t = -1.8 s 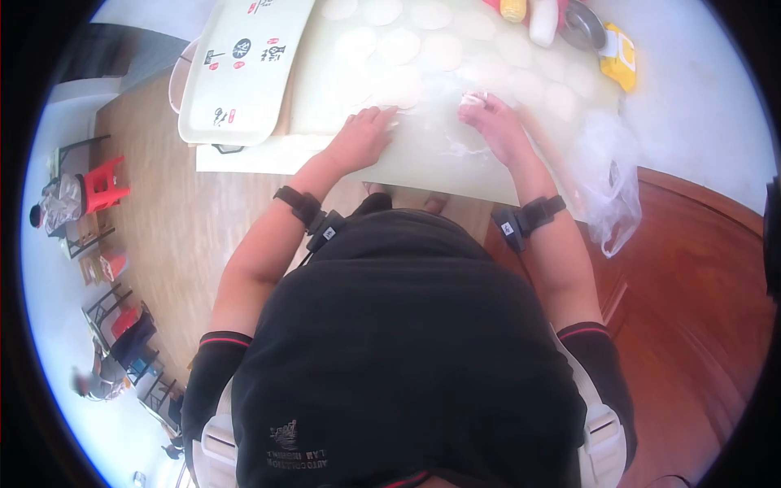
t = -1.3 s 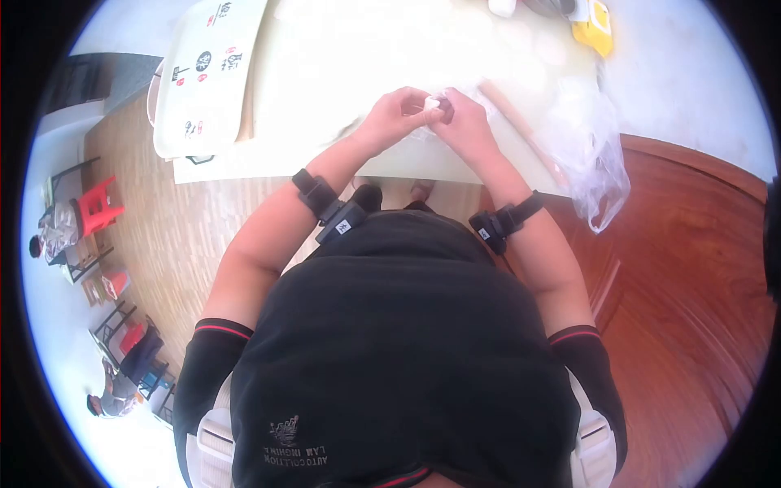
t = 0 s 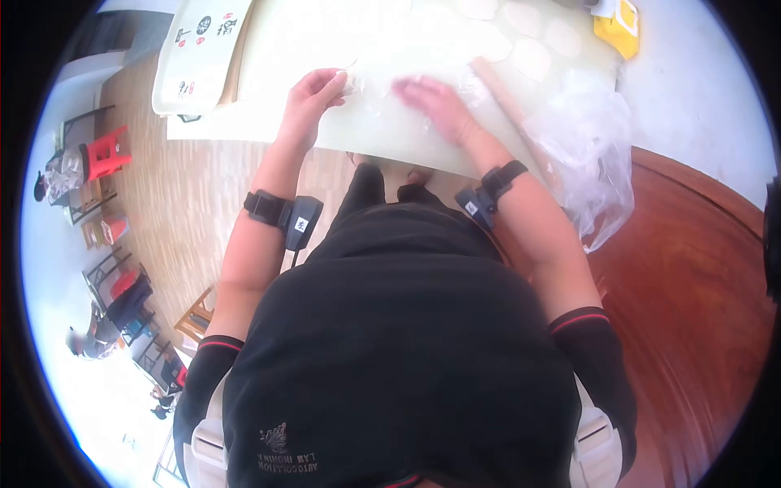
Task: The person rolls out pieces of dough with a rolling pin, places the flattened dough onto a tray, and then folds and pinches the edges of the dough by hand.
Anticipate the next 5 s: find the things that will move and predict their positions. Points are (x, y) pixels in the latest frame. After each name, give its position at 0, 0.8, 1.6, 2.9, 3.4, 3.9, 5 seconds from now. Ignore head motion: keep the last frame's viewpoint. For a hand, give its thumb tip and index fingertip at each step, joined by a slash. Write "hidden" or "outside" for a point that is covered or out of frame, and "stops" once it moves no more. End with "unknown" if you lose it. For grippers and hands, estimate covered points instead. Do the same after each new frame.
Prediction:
wooden rolling pin: (510, 107) (510, 107) (509, 102) (439, 104) stops
small piece of dough: (349, 83) (369, 96) (414, 82) (410, 91) (419, 85) (417, 92) (416, 79)
left hand: (342, 76)/(345, 74) (368, 94)/(369, 92) (412, 88)/(412, 77) (390, 112)/(396, 79) (405, 86)/(408, 53) (392, 101)/(399, 68) (403, 91)/(407, 55)
right hand: (401, 100)/(393, 96) (434, 61)/(427, 54) (512, 117)/(520, 91) (444, 115)/(433, 92) (440, 88)/(443, 66) (435, 102)/(441, 70) (430, 102)/(443, 62)

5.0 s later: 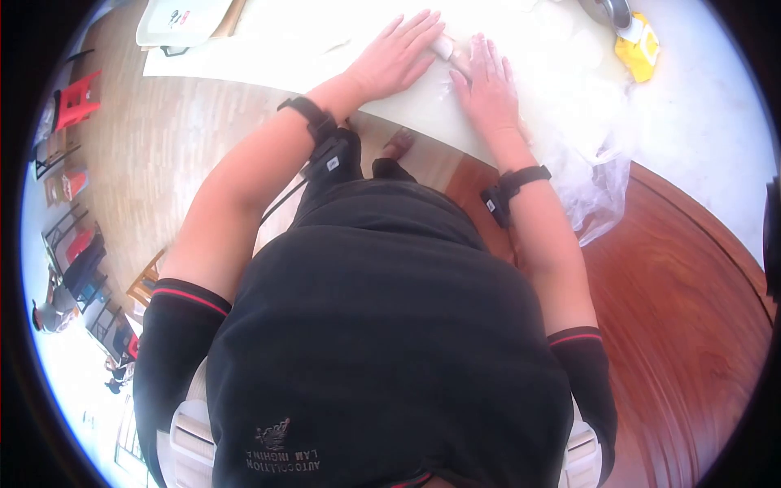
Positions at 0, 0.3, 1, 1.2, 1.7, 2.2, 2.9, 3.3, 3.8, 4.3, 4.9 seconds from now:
wooden rolling pin: (476, 73) (478, 75) (458, 107) (460, 101) (479, 81) (481, 81) (495, 79) (486, 89) (487, 88) (487, 86) (480, 73)
small piece of dough: (443, 49) (442, 49) (418, 71) (422, 65) (441, 51) (442, 48) (467, 32) (448, 49) (447, 50) (441, 49) (428, 54)
left hand: (427, 57)/(444, 22) (428, 64)/(441, 26) (389, 86)/(404, 51) (392, 81)/(407, 46) (417, 74)/(435, 48) (439, 51)/(444, 38) (451, 38)/(456, 26) (436, 55)/(442, 46) (437, 52)/(440, 46) (423, 54)/(435, 48) (408, 70)/(421, 64)
right hand: (450, 74)/(475, 39) (445, 80)/(479, 41) (422, 134)/(436, 90) (433, 120)/(440, 80) (466, 88)/(478, 61) (468, 84)/(478, 64) (471, 66)/(488, 43) (465, 85)/(475, 64) (463, 80)/(473, 66) (463, 79)/(475, 64) (467, 75)/(483, 58)

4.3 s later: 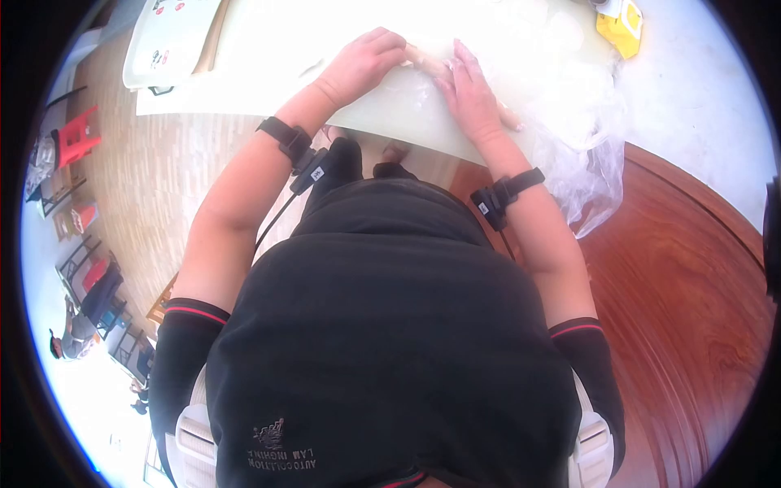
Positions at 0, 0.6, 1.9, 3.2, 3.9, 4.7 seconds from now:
wooden rolling pin: (464, 85) (456, 72) (453, 83) (454, 74) (455, 77) (446, 83)
left hand: (393, 63)/(404, 56) (382, 81)/(393, 73) (391, 96)/(404, 67) (385, 100)/(396, 70) (384, 102)/(395, 71) (371, 94)/(378, 79)
right hand: (438, 81)/(449, 64) (443, 77)/(457, 56) (445, 91)/(449, 69) (428, 60)/(442, 30) (426, 64)/(442, 35) (410, 80)/(431, 45)

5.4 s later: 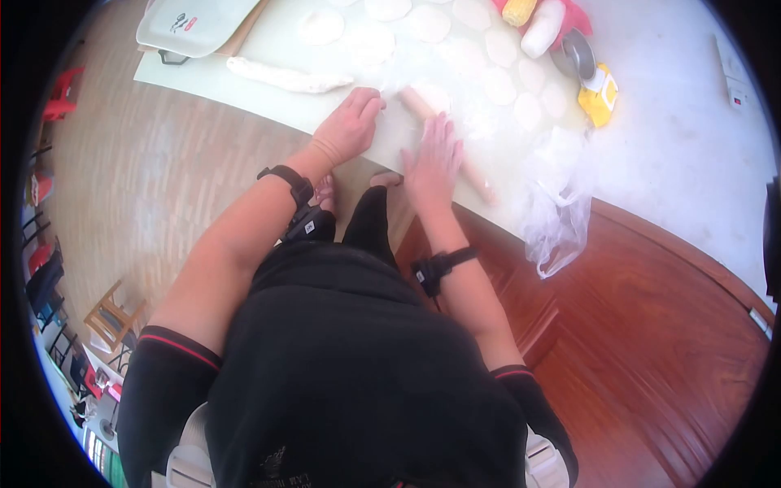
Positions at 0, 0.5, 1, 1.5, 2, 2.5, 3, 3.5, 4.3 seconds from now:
wooden rolling pin: (449, 143) (448, 146) (480, 142) (487, 138) (494, 136) (504, 157) (472, 124) (449, 125) (440, 131)
small piece of dough: (428, 101) (428, 101) (433, 104) (440, 109) (442, 101) (408, 65) (365, 71) (377, 88) (374, 90)
translucent plastic bag: (556, 201) (556, 201) (556, 201) (556, 201) (556, 201) (536, 204) (535, 202) (535, 202) (557, 164)
left hand: (366, 118)/(381, 105) (366, 120)/(383, 106) (395, 118)/(413, 107) (413, 134)/(438, 118) (435, 115)/(440, 105) (395, 47)/(404, 52) (353, 56)/(357, 53) (365, 77)/(369, 72) (364, 81)/(369, 78)
right hand: (403, 150)/(434, 118) (409, 155)/(436, 124) (475, 144)/(487, 123) (485, 146)/(494, 124) (492, 145)/(502, 122) (498, 168)/(513, 149) (464, 133)/(477, 114) (445, 139)/(454, 114) (556, 138)/(568, 125)

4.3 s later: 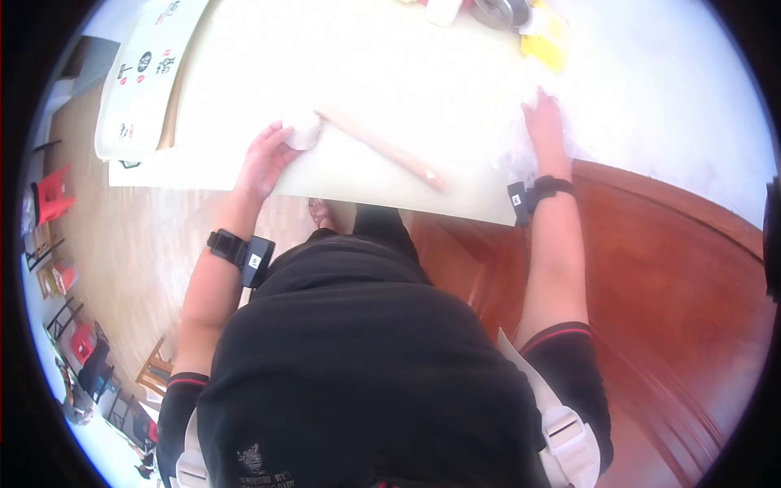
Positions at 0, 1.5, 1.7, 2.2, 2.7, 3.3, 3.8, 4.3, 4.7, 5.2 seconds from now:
wooden rolling pin: (383, 146) (387, 144) (380, 173) (407, 190) (443, 157) (416, 137) (408, 130) (393, 133) (391, 140) (397, 133)
small piece of dough: (303, 131) (274, 136) (284, 132) (332, 103) (360, 109) (351, 113) (350, 105) (338, 120) (340, 124) (345, 121)
translucent plastic bag: (535, 134) (516, 133) stops
left hand: (287, 127)/(295, 120) (262, 128)/(267, 121) (270, 121)/(274, 114) (317, 94)/(321, 85) (338, 131)/(348, 112) (325, 150)/(345, 118) (326, 145)/(337, 110) (319, 154)/(326, 129) (320, 157)/(327, 132) (322, 153)/(331, 126)
right hand: (527, 105)/(537, 87) (385, 152)/(387, 129) (379, 175)/(377, 152) (405, 198)/(406, 171) (444, 175)/(453, 142) (388, 145)/(398, 104) (372, 120)/(384, 81) (373, 111)/(390, 80) (366, 121)/(388, 89) (380, 126)/(394, 105)

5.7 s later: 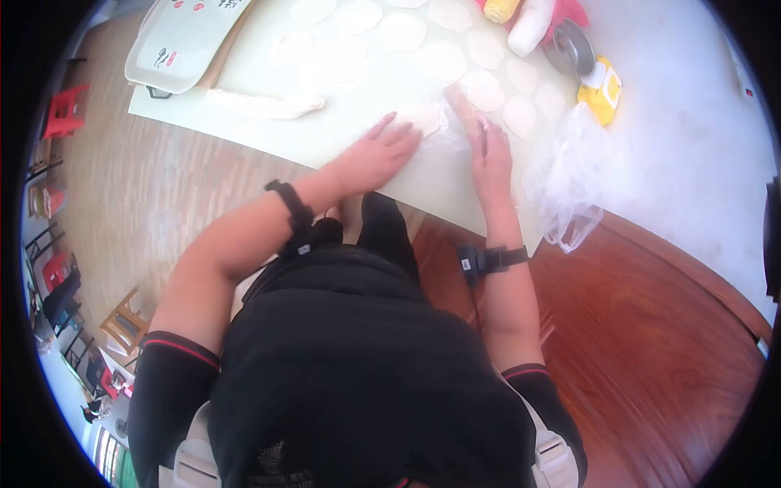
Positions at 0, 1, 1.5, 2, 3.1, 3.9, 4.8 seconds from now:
wooden rolling pin: (483, 143) (455, 155) (457, 154) (469, 139) (452, 158) (468, 143) (454, 155)
small piece of dough: (425, 120) (401, 118) (398, 117) (402, 111) (406, 117) (406, 121) (406, 130)
left hand: (391, 161)/(412, 138) (361, 157)/(384, 132) (364, 165)/(389, 140) (368, 149)/(387, 131) (372, 151)/(393, 130) (376, 145)/(395, 124) (369, 161)/(390, 141)
right hand: (471, 136)/(478, 117) (415, 145)/(431, 115) (418, 143)/(433, 113) (436, 108)/(456, 81) (417, 155)/(432, 125) (446, 137)/(461, 116) (423, 150)/(441, 119)

